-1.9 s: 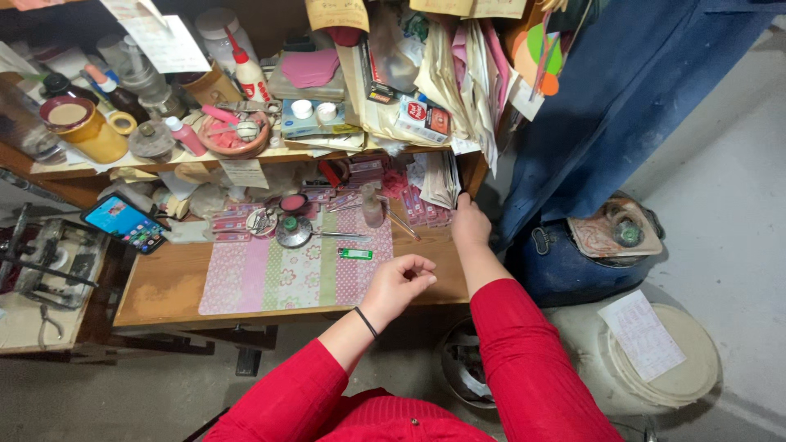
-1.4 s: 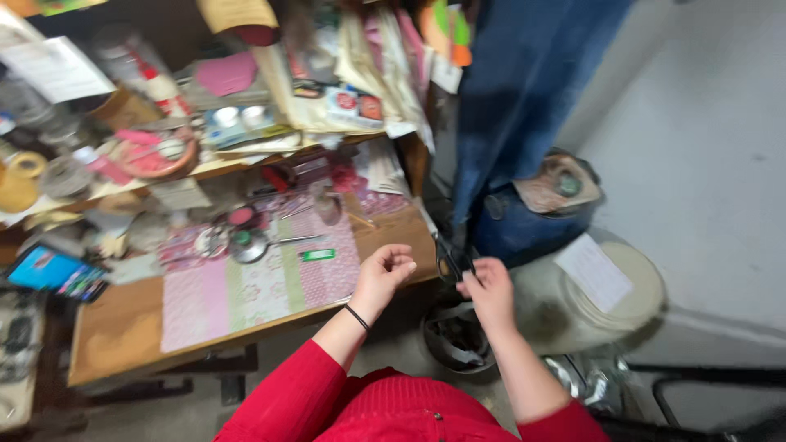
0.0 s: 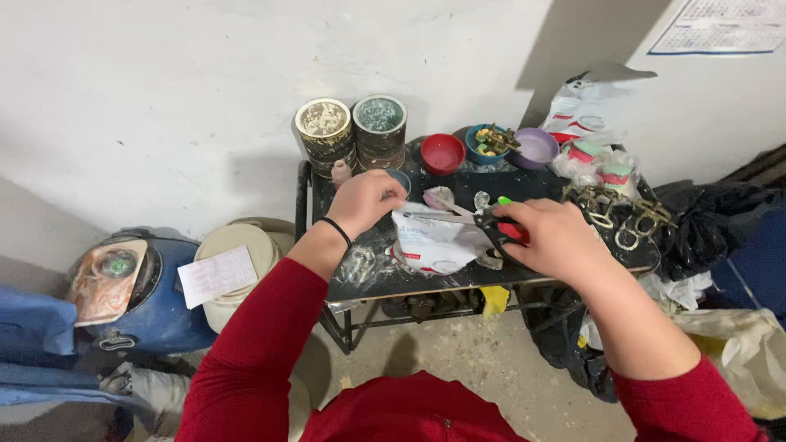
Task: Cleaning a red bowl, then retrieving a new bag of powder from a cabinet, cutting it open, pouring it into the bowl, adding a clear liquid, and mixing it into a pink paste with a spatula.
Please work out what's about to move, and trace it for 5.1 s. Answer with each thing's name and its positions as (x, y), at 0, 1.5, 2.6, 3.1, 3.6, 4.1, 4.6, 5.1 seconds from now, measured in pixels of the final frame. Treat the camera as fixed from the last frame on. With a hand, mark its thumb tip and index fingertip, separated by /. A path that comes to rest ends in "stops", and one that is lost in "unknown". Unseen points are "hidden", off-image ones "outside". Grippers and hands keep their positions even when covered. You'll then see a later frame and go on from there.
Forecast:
black-handled scissors: (476, 219) (420, 204) (588, 285) (494, 287) (203, 393) outside outside outside
white triangular bag corner: hidden hidden (371, 186) (368, 218) (200, 348) outside outside outside
left hand: (403, 212)/(406, 201) (412, 205)/(410, 201) (367, 192)/(371, 192) (364, 225)/(370, 234) (204, 357)/(219, 370) outside outside outside
right hand: (506, 254)/(497, 219) (447, 229)/(435, 205) (609, 323)/(585, 294) (506, 290)/(506, 281) (276, 378)/(260, 368) outside outside outside

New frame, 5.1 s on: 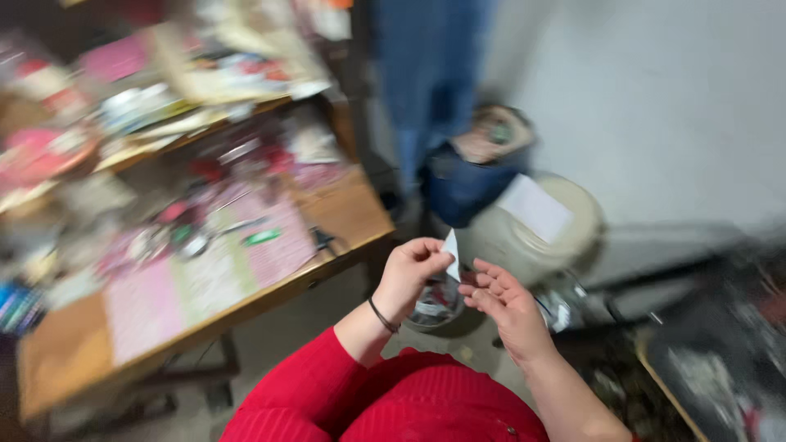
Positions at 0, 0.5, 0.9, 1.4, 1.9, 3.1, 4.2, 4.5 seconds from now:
white triangular bag corner: (452, 253) (664, 429) outside outside hidden hidden hidden hidden
left hand: (451, 263)/(446, 261) (605, 419)/(614, 409) outside outside outside outside outside outside
right hand: (472, 298)/(473, 271) outside outside outside outside outside outside outside

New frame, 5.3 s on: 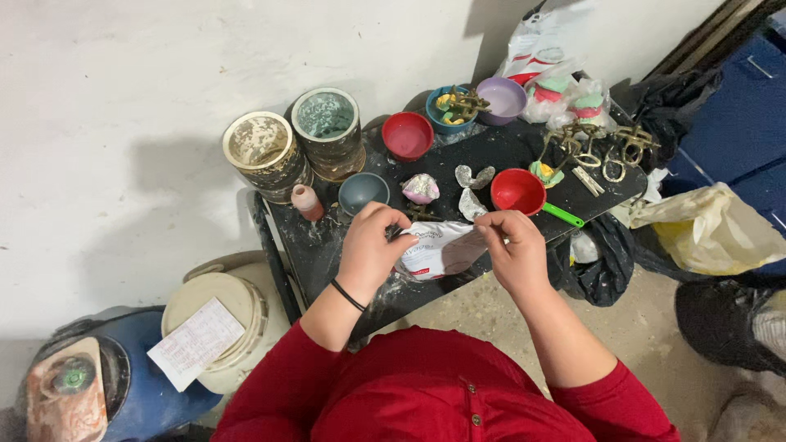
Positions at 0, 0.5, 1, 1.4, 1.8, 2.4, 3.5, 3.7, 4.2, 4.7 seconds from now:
white and red powder bag: (440, 249) (443, 246) (445, 247) (440, 250) (440, 254) (495, 225) (596, 207) (595, 206) (591, 211) (589, 214)
left hand: (415, 243)/(405, 231) (416, 242)/(409, 236) (414, 248)/(418, 239) (415, 247)/(424, 224) (413, 247)/(411, 236) (513, 196)/(497, 201) (523, 231)/(514, 170) (533, 230)/(512, 178) (529, 228)/(505, 178) (526, 229)/(504, 180)
right hand: (482, 230)/(480, 228) (481, 223)/(478, 218) (484, 224)/(483, 220) (483, 227)/(481, 224) (479, 233)/(478, 229) (511, 275)/(527, 265) (599, 256)/(622, 232) (603, 253)/(629, 229) (599, 254)/(628, 230) (599, 253)/(633, 224)

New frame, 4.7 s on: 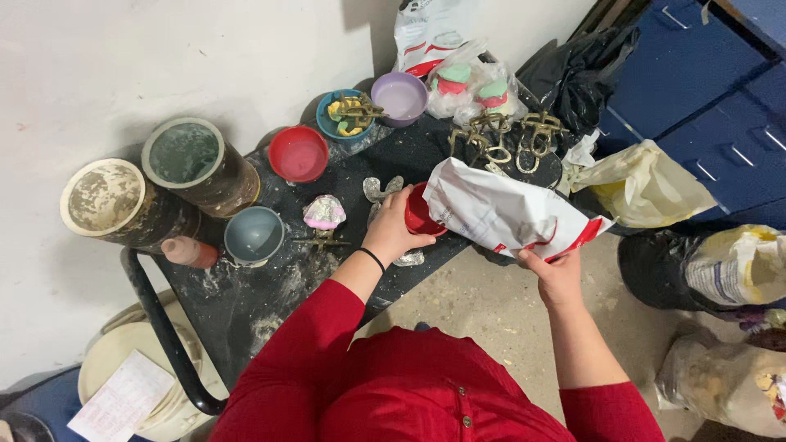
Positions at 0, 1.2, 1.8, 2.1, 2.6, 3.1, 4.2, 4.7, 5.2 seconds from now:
white and red powder bag: (506, 212) (500, 209) (513, 203) (507, 207) (509, 206) (510, 205) (547, 178) (705, 110) (741, 109)
left hand: (436, 245)/(410, 191) (436, 246)/(412, 190) (438, 247)/(413, 191) (437, 247)/(413, 191) (436, 248)/(413, 191) (437, 248)/(412, 191) (474, 200)/(453, 159) (616, 197)/(600, 106) (681, 189)/(655, 119)
right hand: (515, 258)/(545, 223) (509, 254)/(543, 223) (517, 251)/(546, 224) (510, 254)/(539, 227) (511, 255)/(542, 226) (517, 253)/(545, 225) (547, 237)/(505, 223) (595, 183)/(578, 172) (623, 195)/(626, 171)

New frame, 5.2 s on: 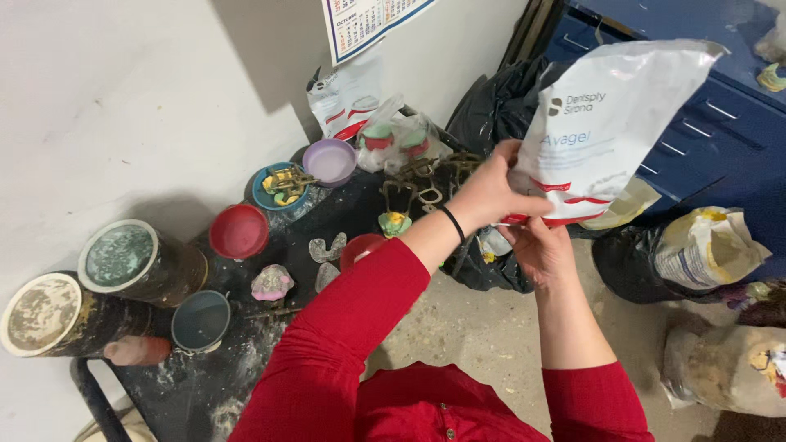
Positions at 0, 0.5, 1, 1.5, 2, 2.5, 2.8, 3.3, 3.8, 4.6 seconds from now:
white and red powder bag: (596, 133) (516, 146) (386, 169) (305, 161) (377, 96) (369, 127) (285, 240) (77, 438) (73, 423) outside
left hand: (560, 212)/(532, 152) (478, 209)/(448, 165) (381, 223)/(343, 190) (323, 230)/(266, 193) (304, 289)/(283, 255) (341, 271)/(319, 250) (312, 306)/(254, 266) outside (140, 427)/outside outside
right hand: (529, 220)/(530, 197) (535, 218)/(536, 169) (426, 139)/(430, 159) (343, 114)/(353, 136) (401, 56)/(397, 76) (402, 87)/(399, 101) (311, 181)/(315, 201) (229, 340)/(199, 290) (199, 398)/(178, 359) (230, 384)/(219, 355)

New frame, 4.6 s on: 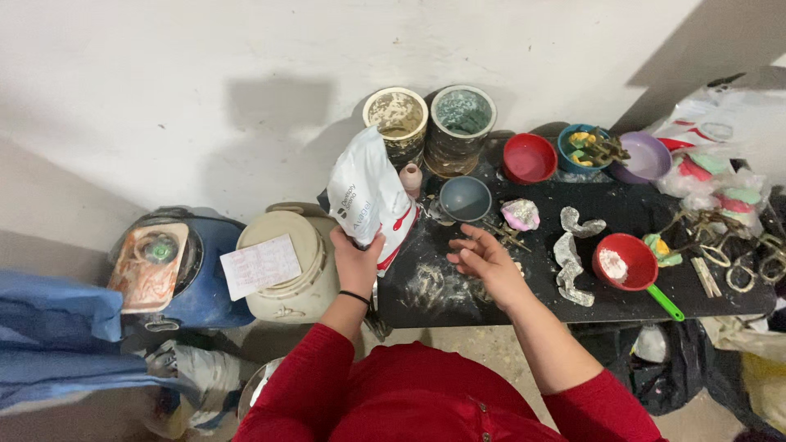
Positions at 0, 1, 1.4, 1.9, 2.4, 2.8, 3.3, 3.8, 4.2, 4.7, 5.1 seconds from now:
white and red powder bag: (371, 199) (377, 202) (382, 202) (406, 166) (414, 160) (407, 159) stops
red mixing bowl: (624, 262) (624, 262) (624, 262) (624, 262) (624, 262) (624, 262) (588, 265) (564, 257) (539, 235) (576, 259) (593, 274)
red water bowl: (529, 158) (529, 158) (529, 158) (529, 158) (529, 158) (529, 158) (529, 158) (529, 162) (549, 163) (657, 267) (674, 292)
small pink bottle: (410, 179) (412, 176) (416, 176) (449, 173) (463, 177) stops
left hand: (383, 241)/(349, 232) (384, 248)/(350, 229) (383, 245)/(352, 230) (393, 203)/(369, 183) (399, 211)/(357, 175) (464, 294)/(463, 263) (577, 265)/(559, 259) (546, 255)/(529, 250) (518, 233)/(511, 229) (556, 243)/(551, 242) (579, 255)/(572, 258)
right hand: (466, 258)/(465, 232) (414, 191)/(423, 163) (412, 186)/(420, 174) (442, 187)/(458, 175) (467, 221)/(490, 196) (657, 296)/(658, 295) (615, 277)/(599, 269) (536, 193)/(541, 169) (546, 199)/(558, 191) (657, 310)/(684, 305) (672, 335)/(702, 338)

